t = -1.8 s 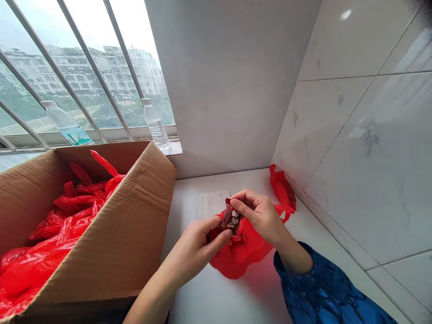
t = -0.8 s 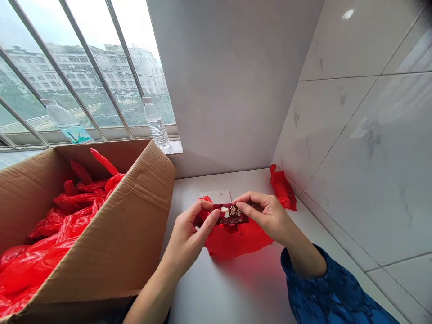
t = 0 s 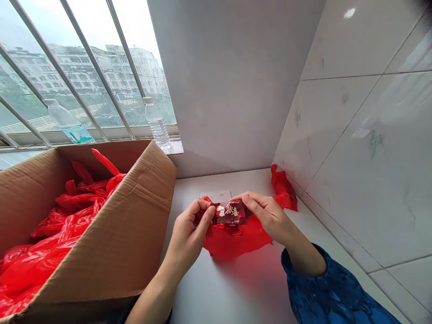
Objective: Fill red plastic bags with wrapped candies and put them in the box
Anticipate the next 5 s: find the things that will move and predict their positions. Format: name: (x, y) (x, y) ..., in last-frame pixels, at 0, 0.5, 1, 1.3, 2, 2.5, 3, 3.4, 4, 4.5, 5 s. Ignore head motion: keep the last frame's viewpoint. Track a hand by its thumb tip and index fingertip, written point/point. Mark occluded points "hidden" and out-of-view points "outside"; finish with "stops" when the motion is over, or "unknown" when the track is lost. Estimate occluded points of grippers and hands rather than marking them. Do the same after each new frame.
dark red candy packet with white label: (229, 213) (220, 220) (226, 217) (234, 205) (233, 216) (232, 220) (232, 218) stops
left hand: (215, 206)/(213, 218) (226, 221)/(228, 223) (220, 213)/(220, 220) (223, 214)/(223, 208) (223, 212)/(222, 222) (221, 211)/(215, 228) (221, 211)/(218, 226) (224, 215)/(218, 229) (220, 213)/(220, 209) (220, 214)/(219, 217) (219, 214)/(216, 222)
right hand: (243, 196)/(228, 204) (227, 221)/(226, 217) (229, 225)/(224, 220) (232, 207)/(229, 213) (235, 202)/(239, 212) (234, 205)/(239, 217) (228, 214)/(229, 220) (234, 203)/(235, 216) (232, 217)/(227, 214) (230, 219)/(225, 218) (230, 222)/(226, 218)

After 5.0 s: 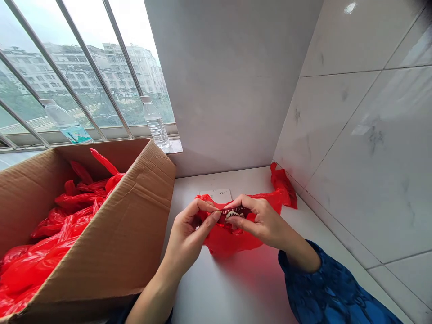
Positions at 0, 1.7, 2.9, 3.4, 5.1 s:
left hand: (218, 212)/(216, 221) (218, 233)/(220, 207) (216, 213)/(223, 215) (219, 216)/(227, 218) (215, 224)/(218, 199)
right hand: (229, 221)/(226, 216) (241, 234)/(239, 232) (225, 228)/(227, 236) (224, 225)/(224, 227) unknown

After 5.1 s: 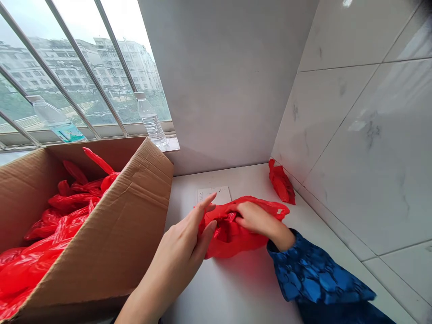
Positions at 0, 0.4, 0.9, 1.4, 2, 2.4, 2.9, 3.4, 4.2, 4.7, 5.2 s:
small narrow red wrapped candy: hidden (229, 224) (226, 218) (225, 220) (226, 218) (223, 219) (224, 210) (225, 211) (226, 205) (222, 204) (228, 203)
left hand: (213, 222)/(216, 197) (219, 221)/(220, 209) (214, 217)/(217, 196) (217, 216)/(217, 221) (218, 214)/(219, 217) (214, 208)/(217, 222) (216, 212)/(214, 222) (217, 213)/(214, 220) (219, 213)/(216, 225) (215, 208)/(207, 227) (209, 208)/(208, 222)

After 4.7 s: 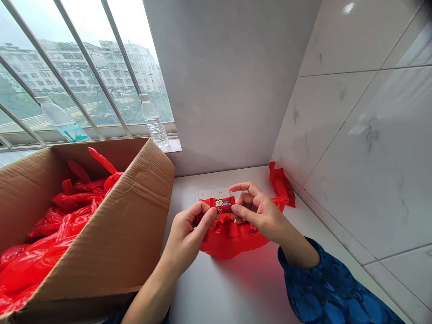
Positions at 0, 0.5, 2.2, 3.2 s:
red plastic bag of candies: (235, 236) (233, 233) (240, 258) (240, 265)
right hand: (233, 207)/(230, 193) (237, 203)/(235, 193) (307, 177)/(308, 201) (241, 197)/(229, 202)

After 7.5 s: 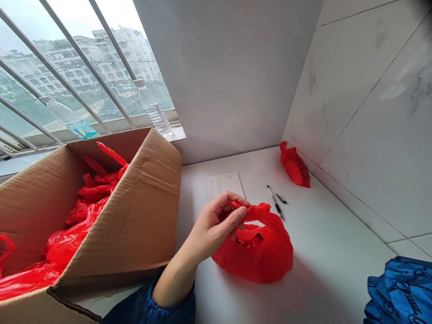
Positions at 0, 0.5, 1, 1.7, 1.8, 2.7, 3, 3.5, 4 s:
red plastic bag of candies: (255, 250) (255, 250) (249, 250) (246, 249) (246, 248) (248, 248) (248, 249) (248, 250) (246, 246)
left hand: (249, 207)/(248, 211) (248, 207)/(248, 210) (242, 203)/(243, 208) (237, 199)/(238, 202) (237, 199)/(237, 199) (241, 204)/(245, 200) (243, 212)/(250, 204) (239, 207)/(243, 195) (240, 209)/(250, 200)

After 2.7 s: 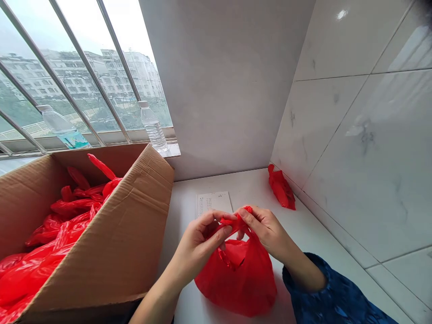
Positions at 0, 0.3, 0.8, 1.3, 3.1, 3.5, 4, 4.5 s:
red plastic bag of candies: (238, 274) (237, 275) (238, 276) (236, 272) hidden (236, 231) (223, 229) (220, 234)
large open cardboard box: (82, 232) (82, 232) (82, 232) (82, 232) (82, 232) (68, 255) (44, 295) outside
left hand: (232, 227)/(236, 223) (234, 235)/(241, 227) (231, 230)/(235, 217) (231, 232)/(241, 223) outside unknown
right hand: (240, 210)/(233, 224) (241, 209)/(239, 226) (241, 232)/(245, 244) (240, 242)/(242, 244) unknown

